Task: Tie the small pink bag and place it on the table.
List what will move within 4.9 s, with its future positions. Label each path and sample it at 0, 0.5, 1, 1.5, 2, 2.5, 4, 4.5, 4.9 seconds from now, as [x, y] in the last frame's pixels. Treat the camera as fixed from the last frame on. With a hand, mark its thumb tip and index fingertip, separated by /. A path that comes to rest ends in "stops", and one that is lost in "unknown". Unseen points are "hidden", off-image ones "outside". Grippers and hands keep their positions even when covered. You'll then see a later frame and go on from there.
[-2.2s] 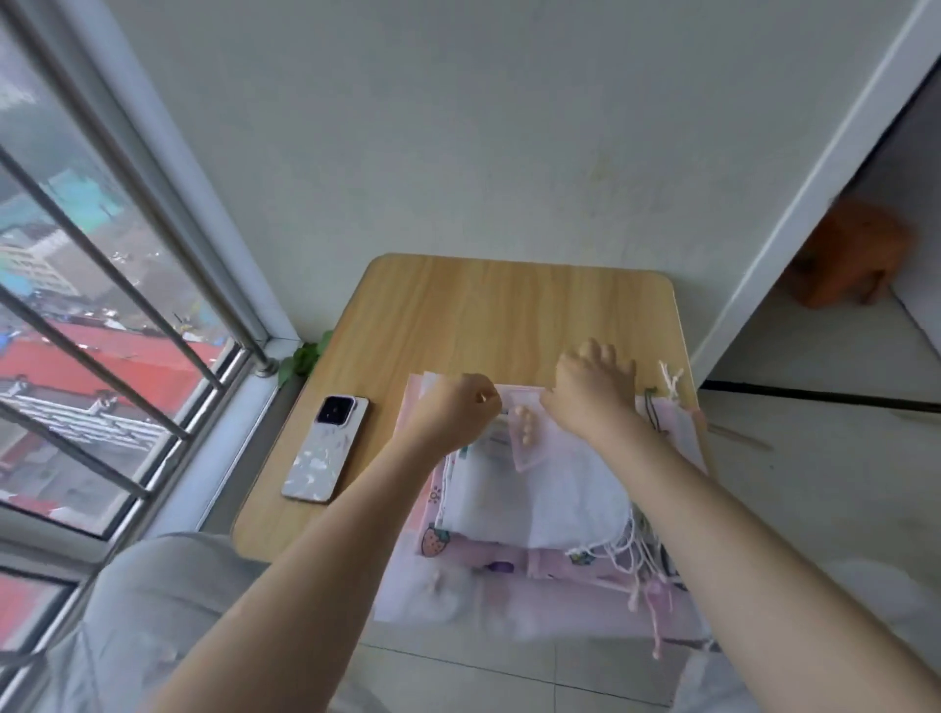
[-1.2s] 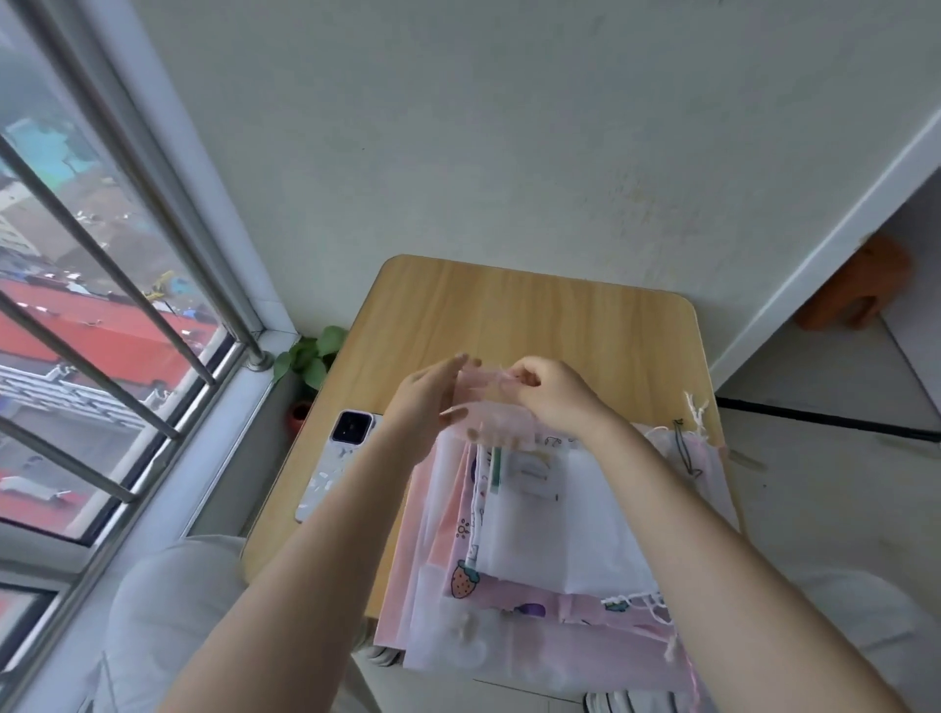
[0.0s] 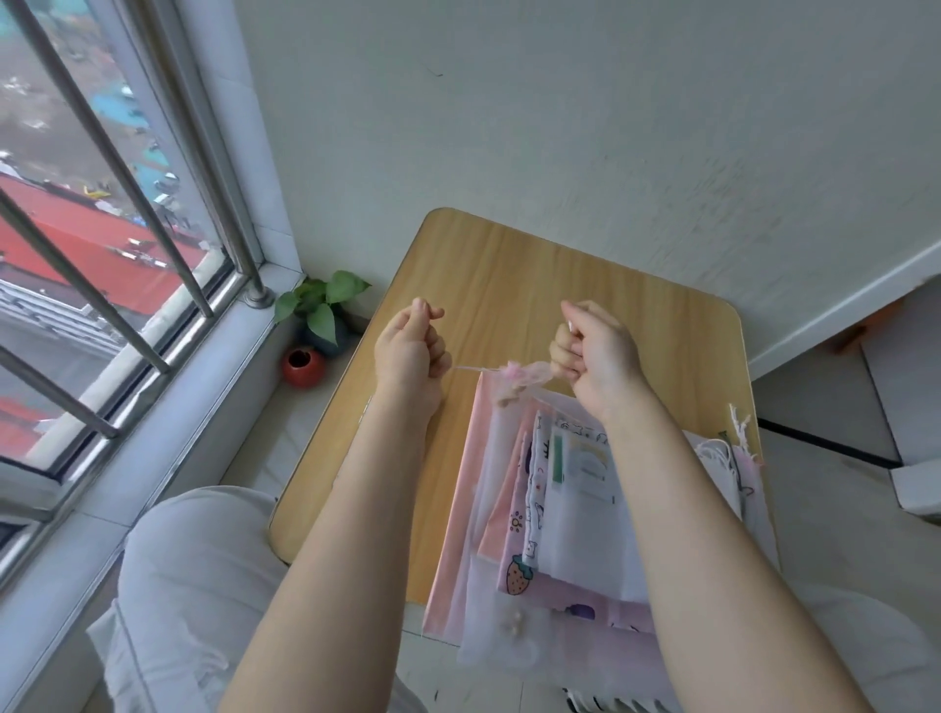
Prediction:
small translucent pink drawstring bag: [513, 382] [532, 430] [569, 486] [573, 483] [591, 495] [595, 511] [592, 499] [581, 501] [581, 503]
left hand: [422, 306]/[440, 318] [484, 340]/[498, 347] [563, 456]/[562, 459] [538, 448]/[546, 453] [549, 457]/[557, 469] [587, 473]/[596, 497] [574, 482]/[569, 464] [555, 465]/[551, 464] [548, 460]/[549, 455]
right hand: [560, 311]/[578, 328] [521, 387]/[518, 396] [566, 418]/[550, 429] [592, 495]/[584, 492] [586, 466]/[592, 503] [572, 427]/[566, 455] [588, 455]/[578, 449] [562, 475]/[560, 478] [562, 476]/[568, 478]

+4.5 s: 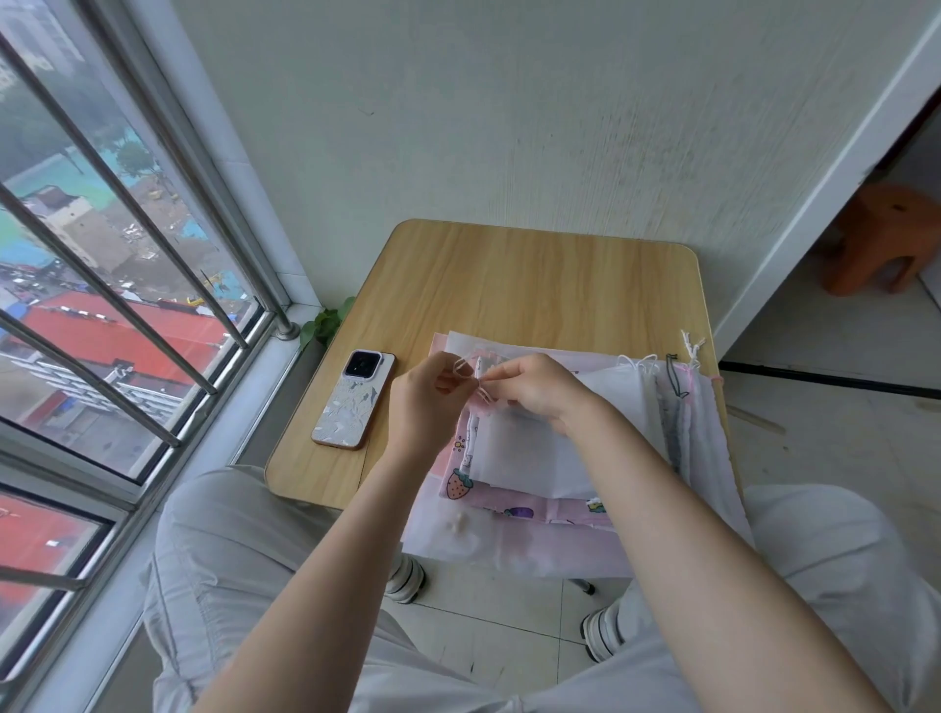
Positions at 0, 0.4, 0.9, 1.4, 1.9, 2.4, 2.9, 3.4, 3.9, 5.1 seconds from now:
small translucent pink drawstring bag: [482, 400] [486, 403] [495, 395] [495, 389] [494, 390] [468, 402] [476, 408] [482, 408] [489, 403] [471, 422]
left hand: [471, 383]/[465, 381] [468, 381]/[470, 377] [471, 383]/[473, 387] [471, 386]/[473, 391] [459, 389]/[464, 395] [433, 409]/[439, 401] [475, 395]/[474, 409] [485, 389]/[483, 402] [482, 387]/[486, 389] [477, 403]/[481, 420]
right hand: [477, 389]/[477, 392] [478, 391]/[481, 390] [494, 363]/[494, 365] [506, 348]/[506, 339] [513, 365]/[500, 357] [511, 408]/[494, 397] [512, 390]/[498, 383] [485, 421]/[495, 400] [502, 401]/[506, 413] [487, 395]/[482, 401]

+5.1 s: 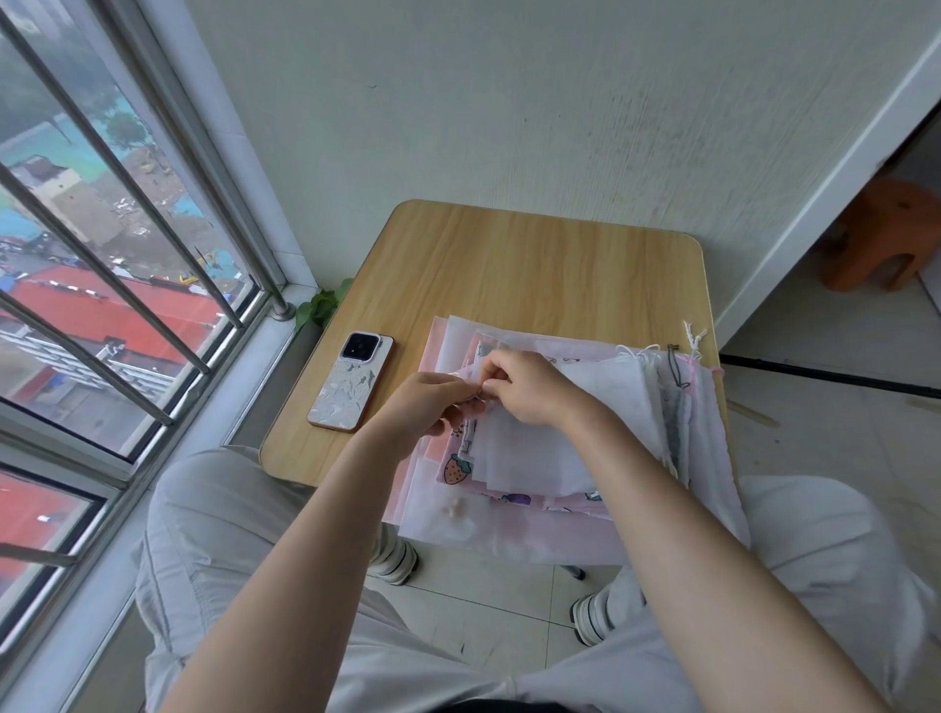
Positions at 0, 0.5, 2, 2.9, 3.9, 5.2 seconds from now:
small translucent pink drawstring bag: [470, 407] [468, 402] [473, 396] [477, 387] hidden [488, 370]
left hand: [477, 388]/[481, 406] [467, 389]/[461, 382] [483, 382]/[474, 387] [473, 382]/[465, 384] [476, 368]/[466, 361] [460, 402]/[451, 416]
right hand: [487, 381]/[482, 387] [471, 388]/[477, 362] [482, 372]/[480, 369] [485, 372]/[481, 364] [477, 367]/[473, 372] [521, 360]/[509, 339]

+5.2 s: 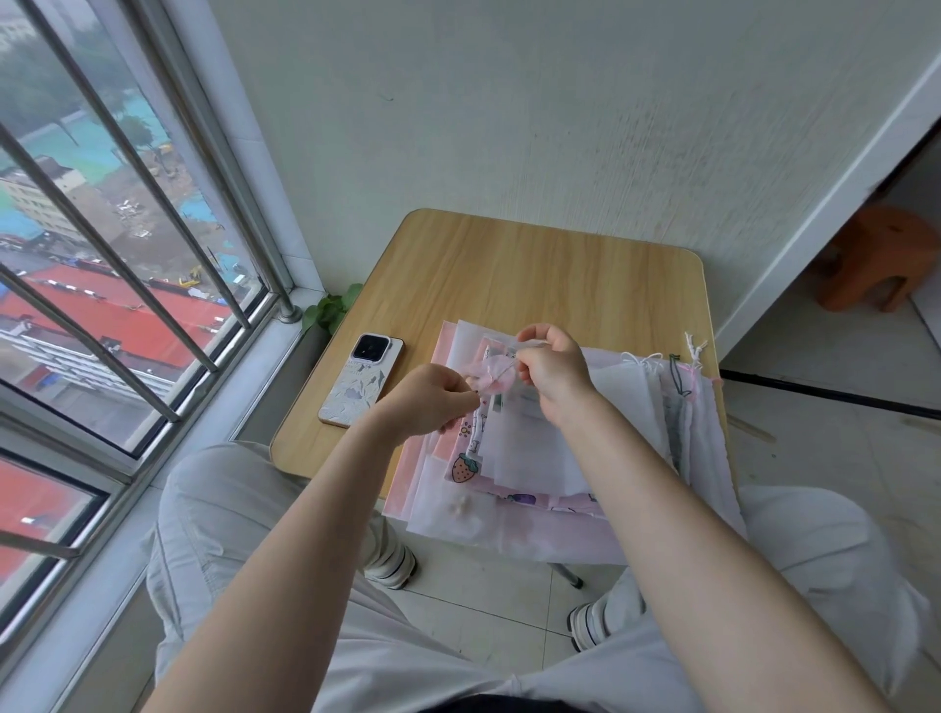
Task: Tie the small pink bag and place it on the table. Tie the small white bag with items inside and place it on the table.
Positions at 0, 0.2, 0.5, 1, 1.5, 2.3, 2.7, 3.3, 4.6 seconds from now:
small translucent pink drawstring bag: [496, 373] [492, 374] [495, 348] [520, 320] [541, 233] stops
small white drawstring bag with items: [547, 445] [547, 445] [547, 445] [547, 445] [547, 445] [551, 439] [523, 431] [487, 430] [499, 445]
left hand: [470, 402]/[460, 416] [468, 400]/[458, 393] [484, 344]/[476, 349] [498, 316]/[496, 315] [547, 375]/[547, 354] [504, 377]/[501, 366] [522, 348]/[518, 339] [444, 321]/[470, 341] [449, 329]/[454, 362]
right hand: [529, 364]/[518, 343] [522, 364]/[513, 345] [511, 313]/[509, 315] [538, 322]/[540, 325] [559, 320]/[556, 329] [607, 359]/[590, 351] [523, 331]/[524, 330] [504, 354]/[507, 357] [569, 305]/[586, 327]

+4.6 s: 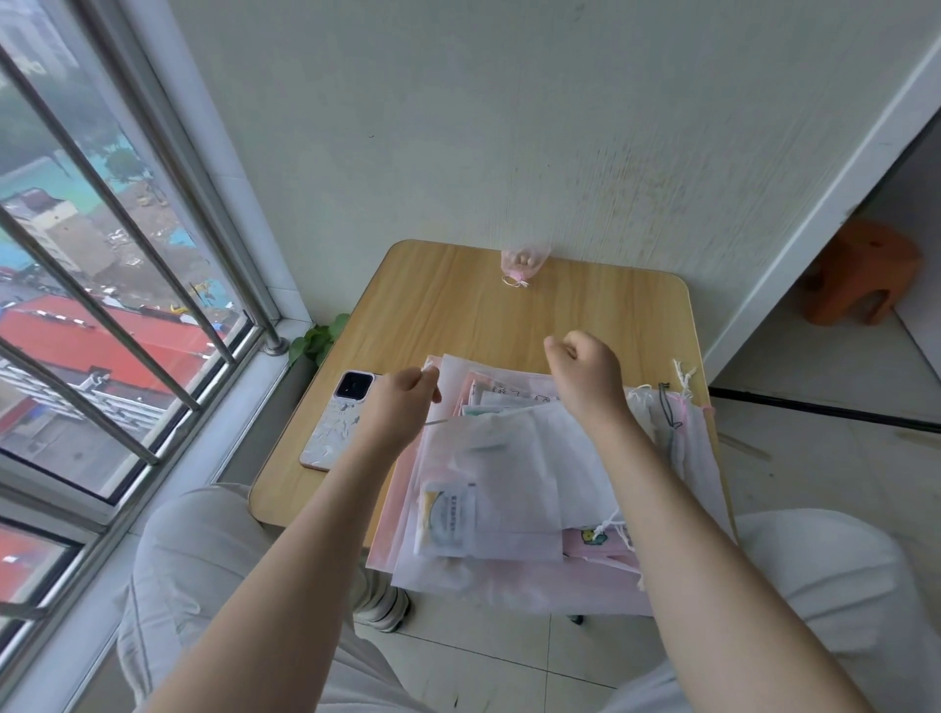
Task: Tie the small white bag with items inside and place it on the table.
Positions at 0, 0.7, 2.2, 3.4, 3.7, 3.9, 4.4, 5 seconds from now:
small white drawstring bag with items: [488, 485] [485, 490] [481, 513] [491, 494] [453, 494] [454, 492] [501, 492] [497, 491]
left hand: [432, 368]/[439, 401] [471, 404]/[445, 422] [512, 391]/[512, 424] [487, 398]/[486, 388] [477, 389]/[479, 384] [481, 389]/[478, 385] [486, 388]/[484, 402] [470, 392]/[465, 407]
right hand: [553, 340]/[571, 364] [500, 405]/[537, 410] [495, 357]/[492, 389] [503, 392]/[491, 393] [479, 404]/[469, 403] [485, 399]/[487, 399] [537, 340]/[560, 365] [504, 395]/[526, 398]

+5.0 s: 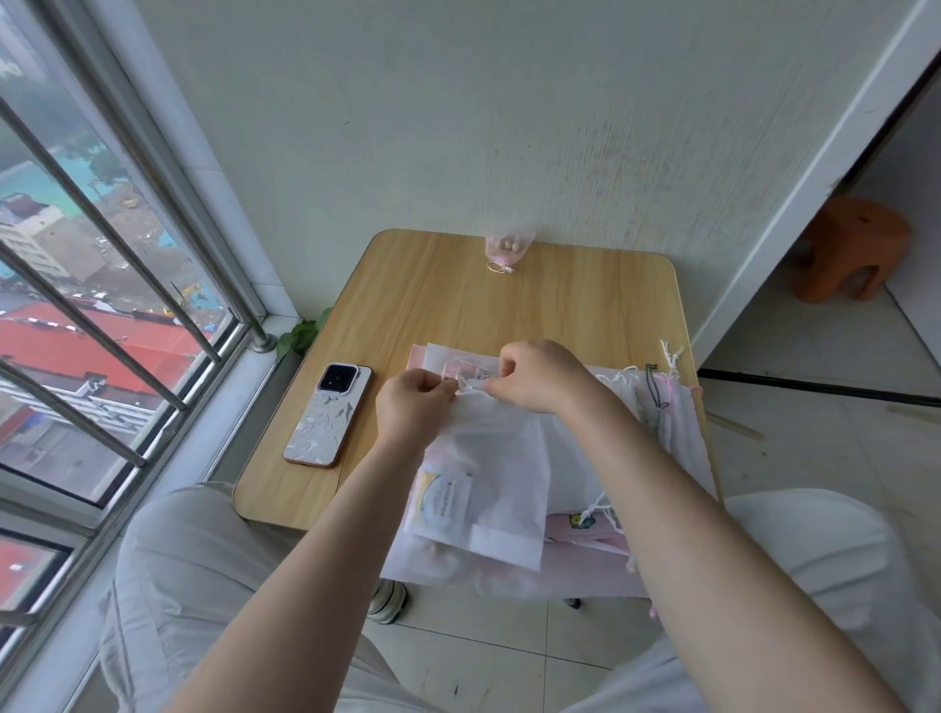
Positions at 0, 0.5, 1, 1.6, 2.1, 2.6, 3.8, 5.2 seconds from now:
small white drawstring bag with items: [482, 478] [494, 486] [485, 478] [459, 482] [454, 492] [451, 493] [456, 491] [457, 482]
left hand: [453, 379]/[449, 395] [454, 370]/[455, 342] [489, 386]/[448, 393] [475, 368]/[491, 382] [500, 395]/[485, 415] [473, 382]/[479, 405] [486, 401]/[486, 391] [477, 394]/[461, 389]
right hand: [486, 381]/[509, 383] [504, 400]/[505, 409] [490, 388]/[478, 397] [485, 397]/[487, 395] [490, 339]/[485, 333] [482, 396]/[481, 390] [476, 387]/[490, 386] [490, 390]/[495, 389]

